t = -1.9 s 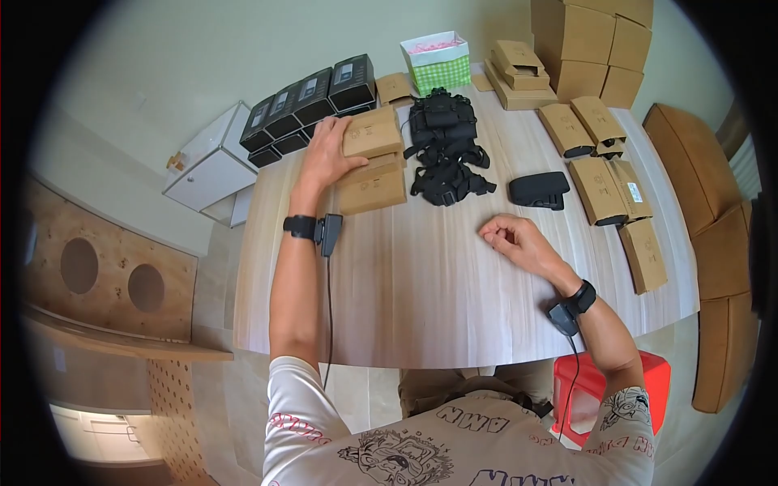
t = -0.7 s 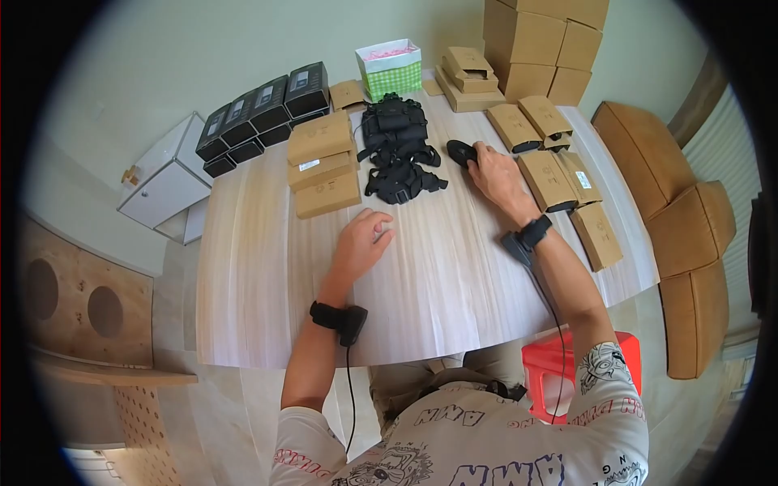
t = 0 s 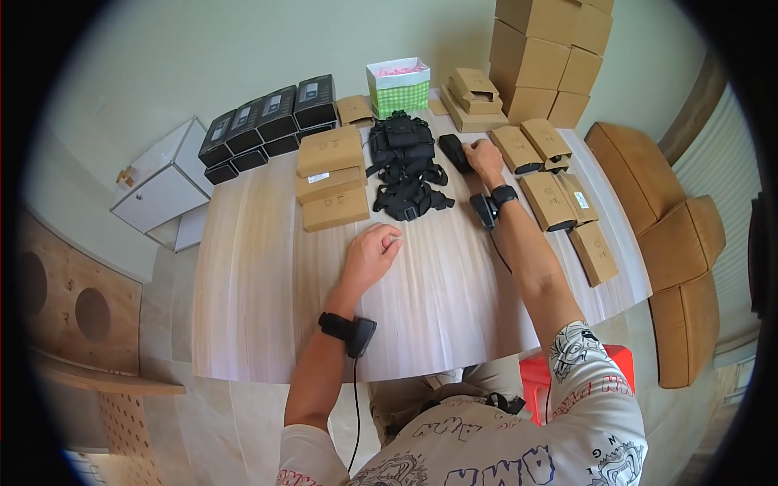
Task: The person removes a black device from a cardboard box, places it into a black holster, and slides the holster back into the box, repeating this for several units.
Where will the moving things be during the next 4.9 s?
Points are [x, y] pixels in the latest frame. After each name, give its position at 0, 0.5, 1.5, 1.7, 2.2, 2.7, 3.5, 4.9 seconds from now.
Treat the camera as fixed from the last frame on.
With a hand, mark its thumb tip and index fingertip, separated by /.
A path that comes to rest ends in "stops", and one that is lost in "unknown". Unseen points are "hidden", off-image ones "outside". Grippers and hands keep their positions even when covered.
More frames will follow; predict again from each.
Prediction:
brown cardboard sleeve box: [548, 200] [548, 200] [460, 272] [449, 265] [434, 255] [417, 249] [335, 205] [336, 194]
folded black strap: [455, 152] [441, 136] stops
black padded holster: hidden hidden hidden hidden [481, 237] [497, 207] [488, 202] hidden
left hand: [398, 242]/[397, 234] [398, 242]/[397, 236] [443, 298]/[446, 246] [444, 296]/[439, 242] [433, 284]/[431, 228] [411, 276]/[410, 228] [327, 234]/[320, 188] [347, 153]/[331, 134]
right hand: [461, 145]/[470, 151] [447, 127]/[458, 137] [503, 246]/[495, 237] [482, 257]/[473, 250] [490, 231]/[491, 238] [502, 221]/[506, 192] [498, 224]/[503, 189] unknown

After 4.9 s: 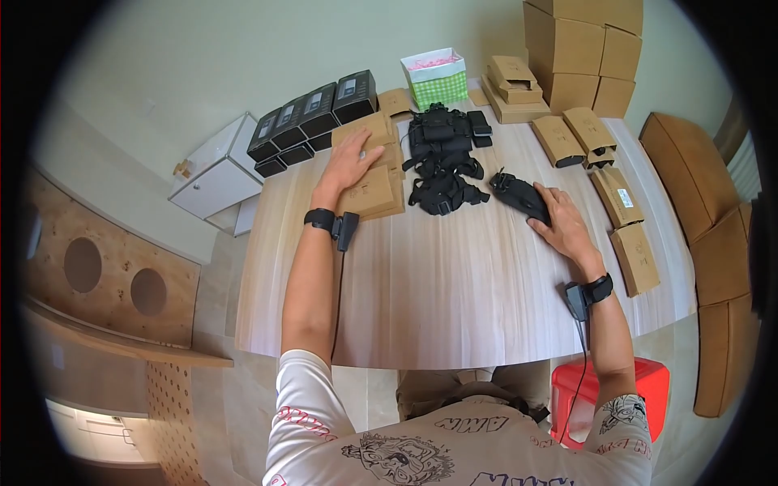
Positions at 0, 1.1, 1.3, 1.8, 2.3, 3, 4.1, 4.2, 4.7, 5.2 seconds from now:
brown cardboard sleeve box: [590, 129] [590, 129] [590, 129] [590, 129] [586, 128] [474, 255] [427, 248] [403, 245] [362, 159] [359, 160]
black padded holster: hidden [519, 197] [518, 198] [488, 167] [495, 169] stops
black strap harness: hidden hidden hidden hidden hidden hidden [486, 241] [475, 241] [456, 230] [455, 231]
left hand: [380, 149]/[366, 130] [375, 213]/[342, 177] [404, 221]/[386, 188] [444, 245]/[444, 233] [444, 243]/[444, 234] [468, 282]/[463, 229] [421, 275]/[417, 223] [399, 273]/[394, 221] [359, 190]/[344, 145] [417, 245]/[417, 226]

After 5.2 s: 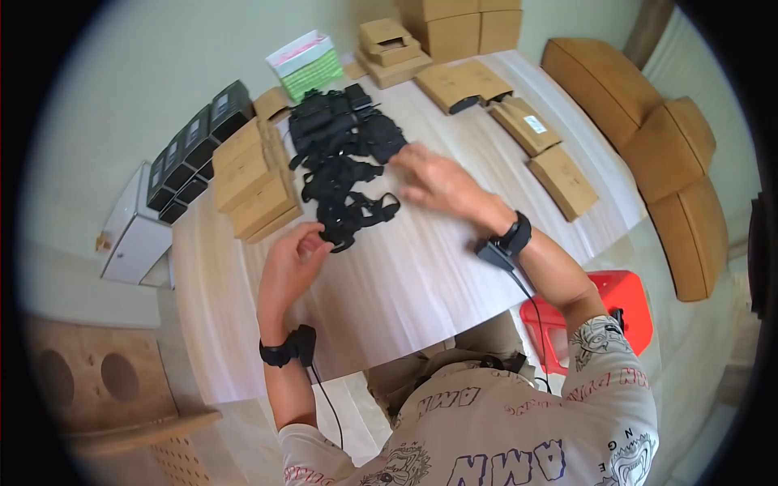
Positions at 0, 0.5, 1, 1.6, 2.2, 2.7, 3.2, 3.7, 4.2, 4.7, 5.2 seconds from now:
brown cardboard sleeve box: [563, 182] [563, 182] [506, 221] [370, 261] [350, 241] [365, 243] [334, 237] [262, 224] [254, 205] [249, 192] [247, 196]
black strap harness: [355, 216] [362, 211] [353, 211] [326, 198] stops
black strap harness with hooks: hidden hidden hidden hidden hidden hidden [391, 214] [387, 211] [384, 208] [384, 206] [387, 199]
left hand: [321, 244]/[314, 225] [328, 230]/[327, 224] [355, 242]/[350, 229] [365, 295]/[343, 236] [347, 274]/[324, 222] [357, 274]/[345, 221] [330, 269]/[315, 217] [271, 255]/[243, 215] [258, 234]/[233, 194] [252, 220]/[232, 189] [325, 235]/[321, 214]
right hand: [408, 190]/[400, 159] [462, 115]/[473, 88] [523, 256]/[522, 201] [397, 217]/[389, 215] [390, 230]/[381, 229] [387, 236]/[385, 242] [429, 196]/[425, 200] [427, 219]/[404, 184] [419, 216]/[400, 183] [417, 216]/[399, 182] [507, 120]/[523, 90]

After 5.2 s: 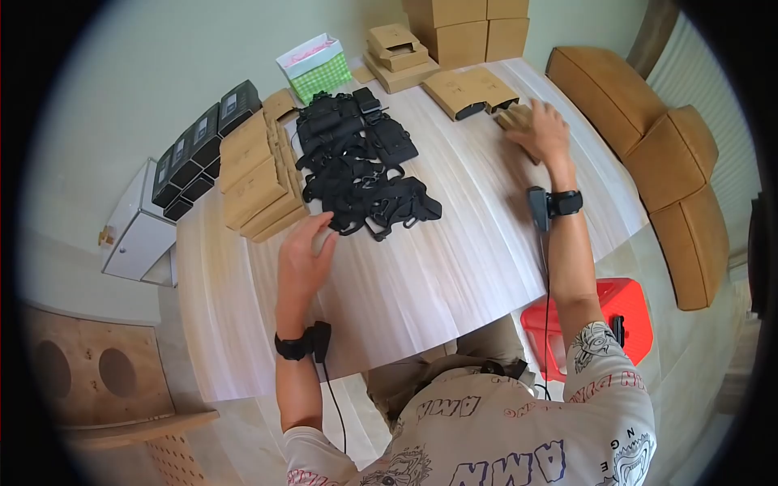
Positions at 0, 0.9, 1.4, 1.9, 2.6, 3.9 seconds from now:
cardboard box with white label: [520, 129] [356, 224] [374, 231] [361, 230] [348, 226] [257, 184]
black strap with buckle: hidden hidden hidden [407, 219] [403, 202] [440, 158]
left hand: [331, 235]/[328, 214] [356, 251]/[330, 202] unknown
right hand: [513, 126]/[530, 97] [407, 188]/[400, 175] [400, 233]/[411, 222] [421, 214]/[419, 210] [420, 216]/[403, 188] [460, 168]/[452, 144]

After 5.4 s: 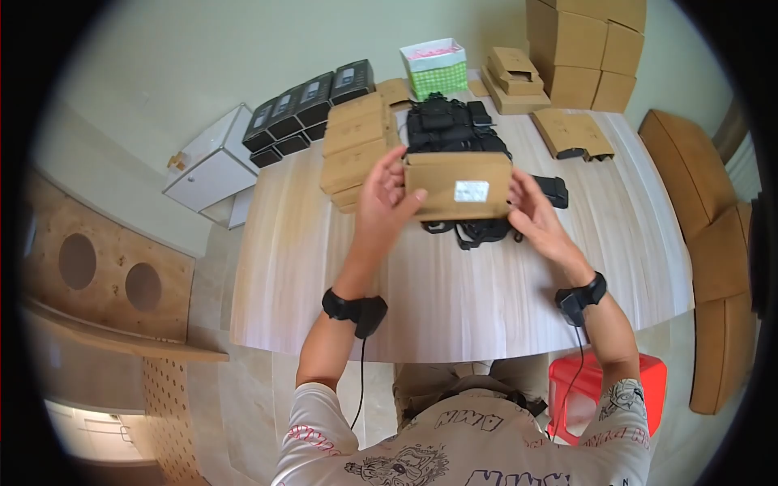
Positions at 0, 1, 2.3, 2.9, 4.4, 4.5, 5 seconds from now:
cardboard box with white label: [457, 186] [470, 213] [354, 128] stops
black strap harness with hooks: [484, 230] hidden [499, 221] [506, 237] [465, 231] stops
black strap with buckle: [551, 192] [551, 192] [540, 189] [533, 195] [512, 204] stops
left hand: [418, 189]/[397, 145] [465, 241]/[470, 183] [485, 249]/[490, 199] [493, 258]/[502, 229] [444, 266]/[442, 250] [451, 257]/[448, 238] [454, 233]/[441, 213]
right hand: [506, 210]/[503, 167] [490, 215]/[487, 191] [551, 207]/[553, 183] [544, 213]/[545, 186] [536, 203]/[547, 169] [545, 197]/[555, 167] [548, 149]/[567, 131]

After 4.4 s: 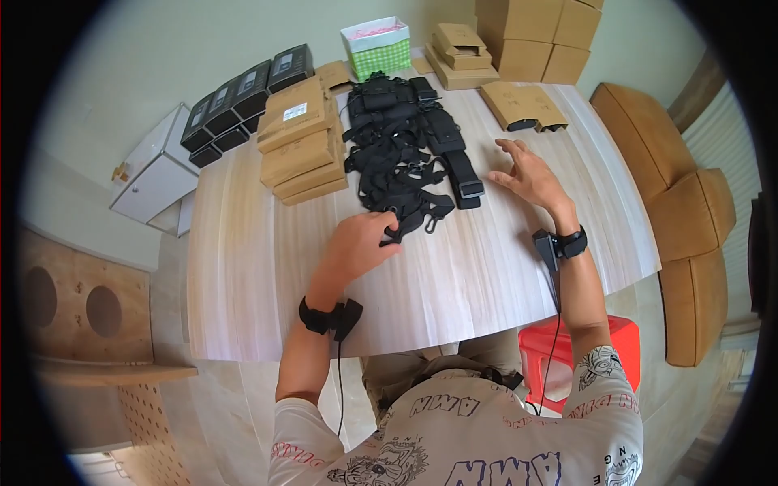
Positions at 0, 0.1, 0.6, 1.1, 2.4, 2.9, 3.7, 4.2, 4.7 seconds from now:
brown cardboard sleeve box: [508, 106] [508, 106] [506, 102] [530, 191] [435, 284] [335, 248] [325, 211] [313, 213] [313, 213]
black mount with cord: hidden hidden hidden hidden [482, 276] [493, 264] [519, 198] [466, 110] [463, 111]
left hand: [398, 250]/[394, 233] [404, 239]/[400, 220] [405, 214]/[390, 194] [405, 214]/[396, 197] [427, 318]/[420, 255] [337, 280]/[314, 229] [326, 240]/[316, 205] [394, 212]/[396, 201] [396, 218]/[398, 210]
right hand: [490, 176]/[499, 141] [499, 170]/[508, 139] [498, 122]/[518, 103] [545, 220]/[545, 185] [494, 272]/[499, 275] [512, 284]/[506, 233] [517, 226]/[530, 181] [462, 119]/[482, 109] [472, 117]/[485, 105]

